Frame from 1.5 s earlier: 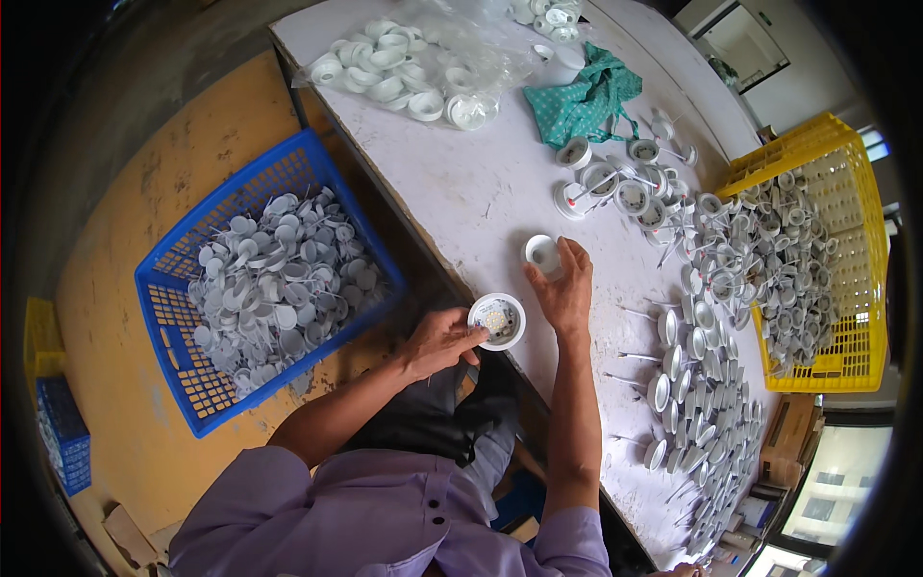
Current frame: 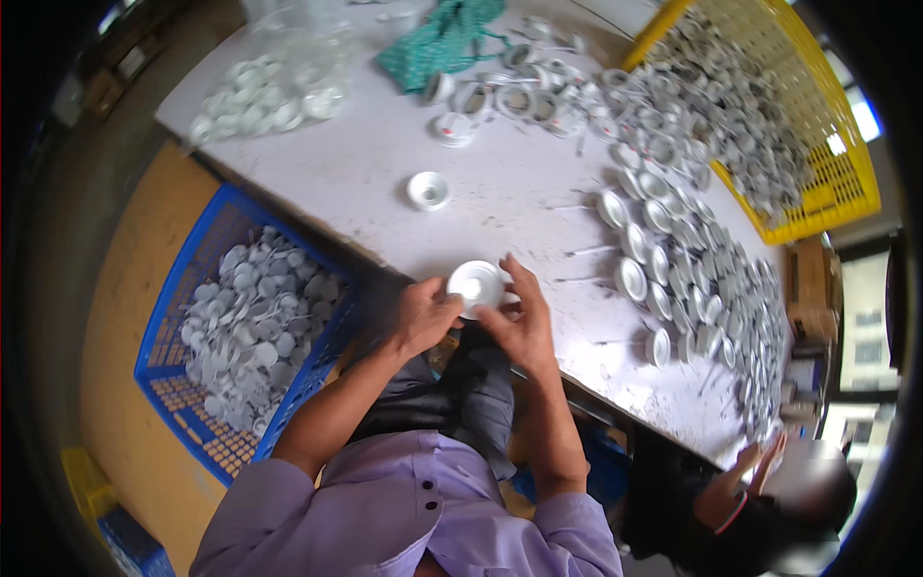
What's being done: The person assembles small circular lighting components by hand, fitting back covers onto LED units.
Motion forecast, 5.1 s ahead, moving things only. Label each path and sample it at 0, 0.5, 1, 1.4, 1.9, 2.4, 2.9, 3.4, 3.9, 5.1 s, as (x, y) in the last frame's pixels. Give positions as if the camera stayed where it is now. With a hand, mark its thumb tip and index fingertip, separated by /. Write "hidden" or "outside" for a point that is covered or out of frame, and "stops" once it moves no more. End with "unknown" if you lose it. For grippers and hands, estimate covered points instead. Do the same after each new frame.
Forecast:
white LED housing with wire: (475, 288) (633, 388) (707, 368) hidden hidden hidden hidden hidden hidden hidden
white reflector cup: (475, 287) (641, 388) (710, 367) hidden hidden hidden hidden hidden hidden hidden
white LED housing with wire: hidden hidden hidden hidden hidden (567, 167) (528, 234) (512, 269) (441, 234) (423, 264)
white reflector cup: (427, 189) (427, 189) (427, 189) (427, 189) (427, 189) (427, 189) (427, 189) (427, 189) (427, 189) (419, 264)
white LED housing with wire: hidden hidden hidden hidden hidden (567, 148) (545, 246) (537, 235) stops
left hand: (462, 296)/(465, 293) (542, 380)/(543, 365) (523, 373)/(528, 364) (519, 366)/(523, 358) (474, 343)/(480, 337) (493, 312)/(501, 311) (510, 252)/(535, 260) (497, 305)/(488, 247) (434, 264)/(422, 220) (418, 282)/(423, 253)
right hand: (478, 308)/(501, 262) (621, 402)/(651, 379) (702, 380)/(719, 377) (680, 289)/(692, 279) (575, 118)/(589, 119) (586, 164)/(586, 175) (558, 258)/(545, 249) (516, 297)/(506, 282) (468, 291)/(462, 273) (431, 296)/(433, 234)

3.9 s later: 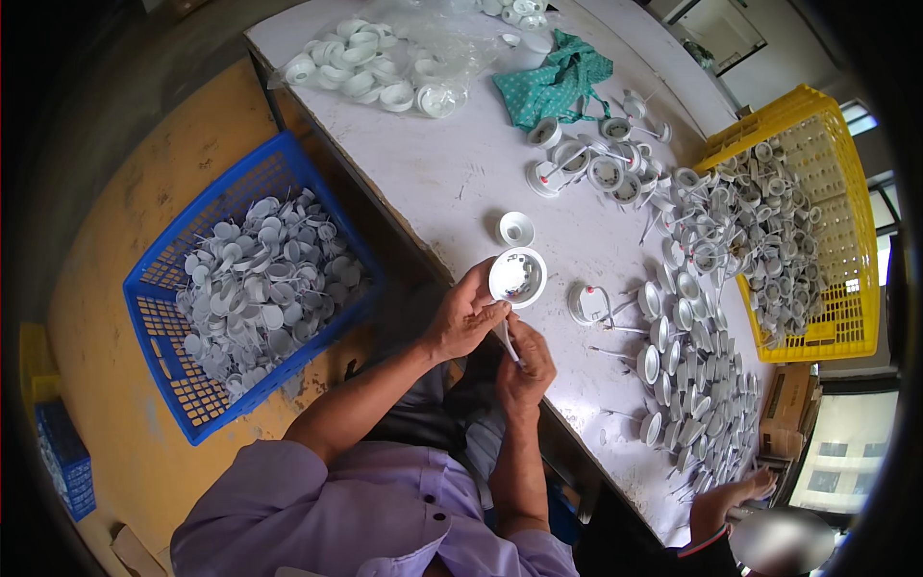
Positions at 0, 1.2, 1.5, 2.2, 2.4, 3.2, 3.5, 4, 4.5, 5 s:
white LED housing with wire: (516, 277) (493, 300) (498, 313) (516, 337) (521, 340) (627, 344) (638, 324) (636, 315) (634, 338) (624, 379)
white reflector cup: (515, 229) (500, 301) (498, 313) (517, 338) (522, 340) (630, 345) (641, 325) (638, 316) (637, 338) (626, 379)
left hand: (505, 303)/(505, 258) (485, 314)/(492, 287) (487, 322)/(492, 299) (501, 334)/(508, 320) (505, 337)/(512, 325) (554, 384)/(556, 362) (545, 388)/(549, 374) (538, 386)/(544, 375) (601, 372)/(600, 338) (606, 385)/(606, 375)
right hand: (517, 335)/(520, 318) (489, 330)/(514, 276) (494, 340)/(526, 291) (529, 335)/(532, 321) (532, 342)/(538, 327) (612, 363)/(640, 332) (629, 337)/(651, 314) (631, 340)/(645, 323) (627, 363)/(631, 352) (620, 415)/(643, 389)

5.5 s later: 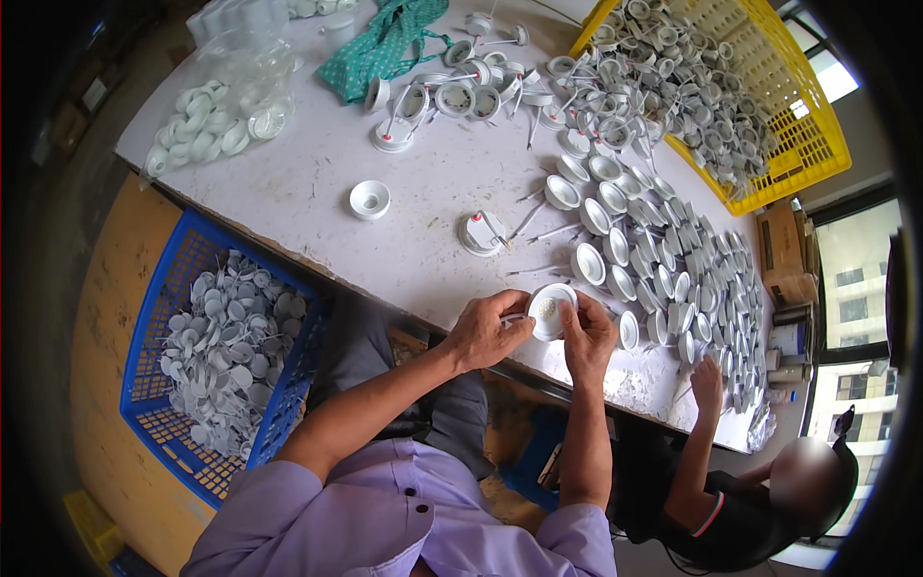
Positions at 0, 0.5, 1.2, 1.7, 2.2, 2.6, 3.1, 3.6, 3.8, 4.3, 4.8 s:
white LED housing with wire: (551, 312) (550, 302) (564, 237) stops
white reflector cup: (551, 312) (550, 302) (565, 236) stops
white LED housing with wire: (482, 232) (482, 232) (482, 232) (482, 232) (449, 237) (446, 245) (435, 254) (423, 260) (420, 261) (369, 268) (353, 252)
left hand: (531, 323)/(534, 305) (534, 312)/(534, 303) (517, 304)/(509, 279) (496, 321)/(496, 307) (443, 236)/(483, 268) (426, 253)/(469, 262) (432, 280)/(442, 265) (413, 281)/(424, 262) (404, 279)/(417, 262) (362, 278)/(376, 260) (352, 270)/(362, 257)
right hand: (565, 306)/(567, 296) (565, 302)/(572, 288) (554, 254)/(568, 213) (553, 243)/(569, 205) (480, 265)/(477, 246) (463, 337)/(462, 316) (455, 338)/(454, 327) (434, 258)/(439, 245) (429, 256)/(433, 248) (392, 220)/(410, 187) (383, 216)/(395, 176)

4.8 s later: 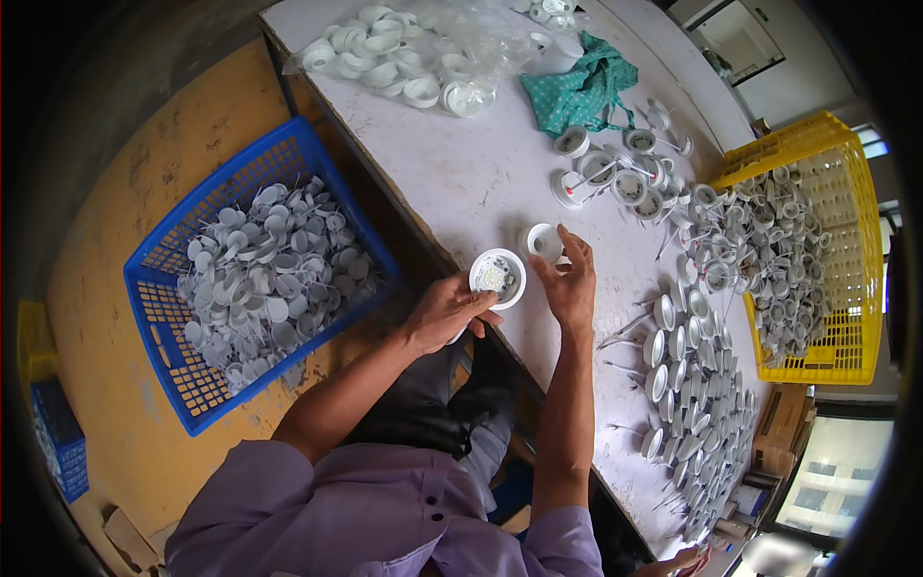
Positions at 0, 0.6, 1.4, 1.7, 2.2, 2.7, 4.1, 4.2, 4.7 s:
white LED housing with wire: (496, 278) (519, 308) (520, 326) (522, 331) (548, 337) (652, 286) stops
white reflector cup: (545, 242) (523, 312) (523, 329) (525, 334) (552, 339) (655, 285) stops
white LED housing with wire: hidden hidden hidden hidden hidden hidden (589, 307) (583, 317) (546, 307)
left hand: (493, 297)/(499, 286) (513, 325)/(515, 320) (508, 331)/(517, 325) (511, 337)/(516, 333) (539, 349)/(534, 345) (524, 342)/(529, 332) (586, 338)/(587, 305) (582, 345)/(583, 311) (543, 336)/(542, 299)
right hand: (534, 260)/(561, 230) (508, 343)/(539, 291) (534, 328)/(542, 319) (532, 332)/(542, 322) (530, 362)/(571, 316) (641, 291)/(659, 266) (574, 336)/(573, 335) (561, 342)/(562, 339) (543, 350)/(527, 350)

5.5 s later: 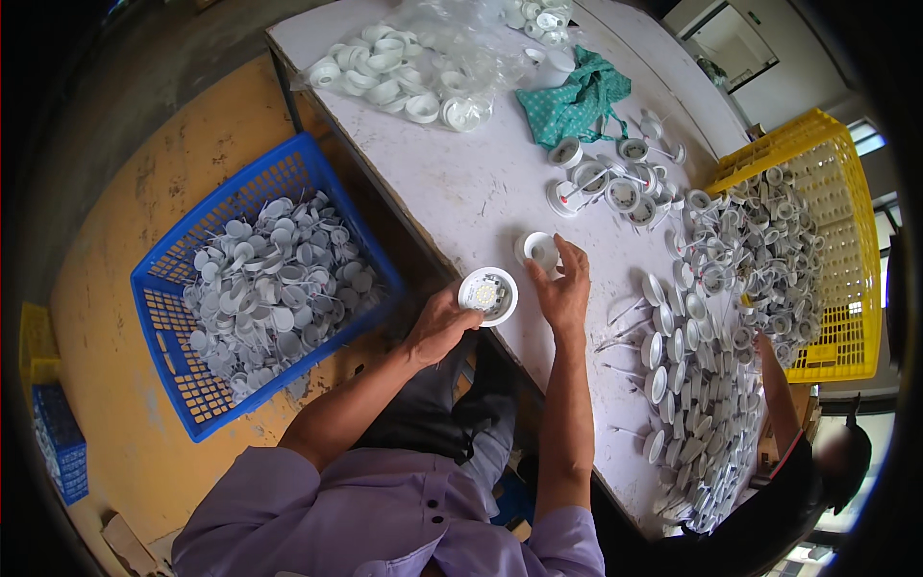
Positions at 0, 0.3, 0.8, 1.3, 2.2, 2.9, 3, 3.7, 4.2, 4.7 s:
white LED housing with wire: (487, 296) (497, 302) (508, 319) (509, 325) (594, 316) (641, 317) stops
white reflector cup: (541, 251) (538, 300) (510, 321) (511, 326) (597, 317) (644, 317) stops
white LED housing with wire: hidden hidden hidden hidden hidden hidden hidden (633, 315) (588, 356) (534, 315)
left hand: (478, 312)/(492, 289) (490, 324)/(505, 294) (497, 328)/(507, 315) (490, 330)/(500, 308) (547, 336)/(548, 313) (532, 336)/(541, 327) (527, 339)/(538, 333) (578, 354)/(591, 317) (569, 382)/(576, 357) (521, 332)/(528, 318)
right hand: (528, 265)/(555, 241) (524, 323)/(554, 280) (505, 345)/(539, 294) (522, 328)/(528, 319) (577, 330)/(605, 295) (651, 302)/(667, 292) (660, 256)/(669, 257) (649, 323)/(652, 305) (605, 359)/(605, 343) (543, 330)/(547, 317)

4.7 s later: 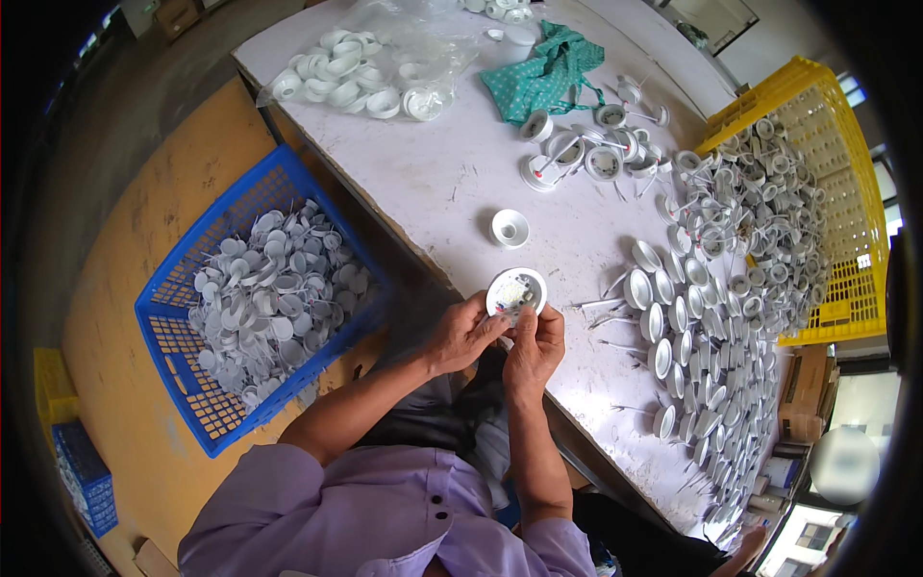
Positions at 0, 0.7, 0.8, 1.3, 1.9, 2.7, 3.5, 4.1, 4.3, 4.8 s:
white LED housing with wire: (516, 297) (473, 288) (477, 290) (475, 274) (494, 295) (509, 308) (651, 223) (661, 240) stops
white reflector cup: (509, 228) (512, 229) (513, 230) (535, 231) (494, 296) (509, 309) (652, 223) (662, 239) stops
left hand: (503, 316)/(512, 301) (465, 298)/(475, 296) (466, 301)/(477, 295) (467, 290)/(475, 287) (484, 307)/(489, 308) (496, 313)/(495, 315) (515, 304)/(518, 290) (507, 315)/(514, 308) (503, 316)/(510, 309) (566, 287)/(581, 293)
right hand: (527, 311)/(531, 298) (501, 244)/(525, 213) (502, 244)/(523, 213) (520, 251)/(546, 214) (491, 321)/(510, 271) (521, 308)/(524, 298) (639, 225)/(662, 212) (676, 215)/(676, 229) (676, 203)/(674, 208) (589, 305)/(598, 303)

